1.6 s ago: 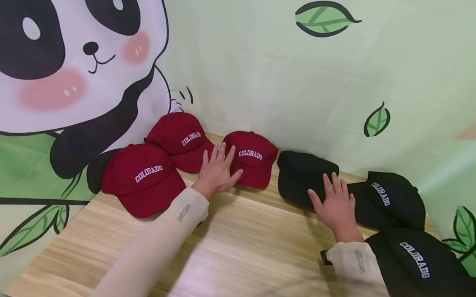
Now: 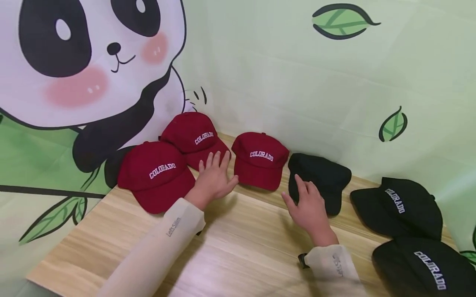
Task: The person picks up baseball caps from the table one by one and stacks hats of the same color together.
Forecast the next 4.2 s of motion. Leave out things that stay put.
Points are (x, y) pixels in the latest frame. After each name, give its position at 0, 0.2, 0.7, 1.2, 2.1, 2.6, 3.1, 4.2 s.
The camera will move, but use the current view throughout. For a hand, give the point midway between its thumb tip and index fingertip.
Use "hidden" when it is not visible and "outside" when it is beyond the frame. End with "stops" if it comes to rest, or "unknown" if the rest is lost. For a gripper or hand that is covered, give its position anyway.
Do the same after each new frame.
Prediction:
red Colorado baseball cap: (156, 176) (156, 176) (156, 176) (156, 176) (156, 176) (157, 176) (155, 176) (146, 185)
left hand: (230, 162) (222, 165) (203, 173) (185, 181) (149, 192) (146, 191) (145, 187) (128, 190)
right hand: (283, 181) (272, 181) (243, 183) (222, 184) (196, 180) (190, 178) (184, 178) (179, 182)

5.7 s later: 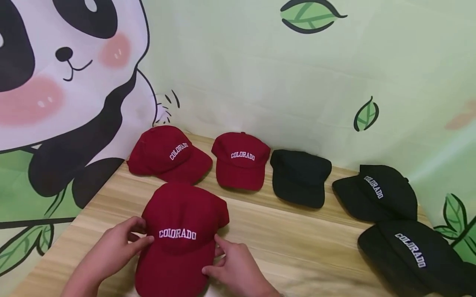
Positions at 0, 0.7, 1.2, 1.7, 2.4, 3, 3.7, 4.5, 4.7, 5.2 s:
red Colorado baseball cap: (181, 236) (200, 247) (206, 249) (208, 248) (211, 232) stops
left hand: (156, 227) (174, 246) (180, 247) (181, 247) (169, 205) (164, 177) (167, 173) (168, 173) (169, 173) (166, 170)
right hand: (207, 244) (220, 264) (226, 269) (229, 267) (238, 206) (220, 173) (203, 154) (189, 154) stops

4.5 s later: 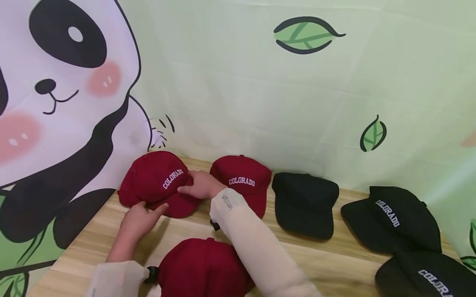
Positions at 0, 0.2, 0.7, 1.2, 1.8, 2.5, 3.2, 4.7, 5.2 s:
red Colorado baseball cap: (160, 182) (159, 182) (160, 183) (161, 184) (160, 175) (179, 186) (203, 241) (208, 274) (208, 273)
left hand: (161, 200) (162, 200) (159, 197) (154, 196) (150, 190) (161, 198) (176, 250) unknown
right hand: (184, 178) (185, 178) (186, 178) (184, 182) (190, 178) (211, 194) (233, 255) outside outside

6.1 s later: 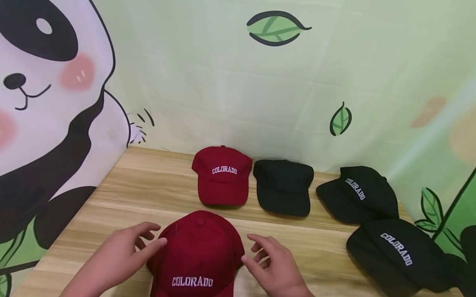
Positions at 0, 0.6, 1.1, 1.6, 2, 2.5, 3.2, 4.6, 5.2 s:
red Colorado baseball cap: (222, 175) (222, 175) (222, 175) (222, 175) (222, 175) (224, 171) (223, 170) (222, 159) (212, 164)
left hand: (169, 228) (176, 192) (183, 187) (191, 186) (195, 188) (200, 188) (204, 184) (199, 170) (188, 173)
right hand: (240, 238) (244, 196) (240, 190) (238, 186) (239, 183) (237, 182) (238, 177) (238, 170) (234, 175)

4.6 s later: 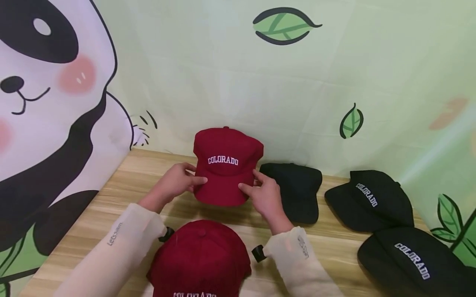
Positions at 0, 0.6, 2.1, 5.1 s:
red Colorado baseball cap: (226, 166) (217, 170) (194, 246) (198, 272)
left hand: (203, 174) (191, 177) (167, 247) (172, 289)
right hand: (243, 174) (239, 180) (224, 244) unknown

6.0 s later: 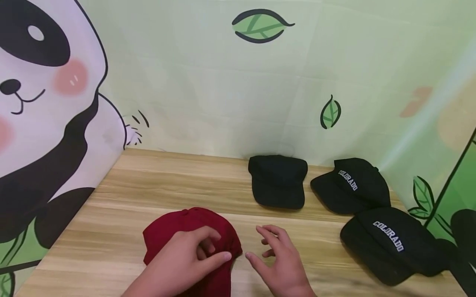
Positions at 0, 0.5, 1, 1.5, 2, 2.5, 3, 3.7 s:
left hand: (225, 242) (252, 217) (264, 201) (271, 194) (274, 188) (270, 183) (265, 181) (260, 181)
right hand: (246, 233) (267, 212) (279, 200) (286, 190) (288, 187) (289, 188) (289, 186) (293, 189)

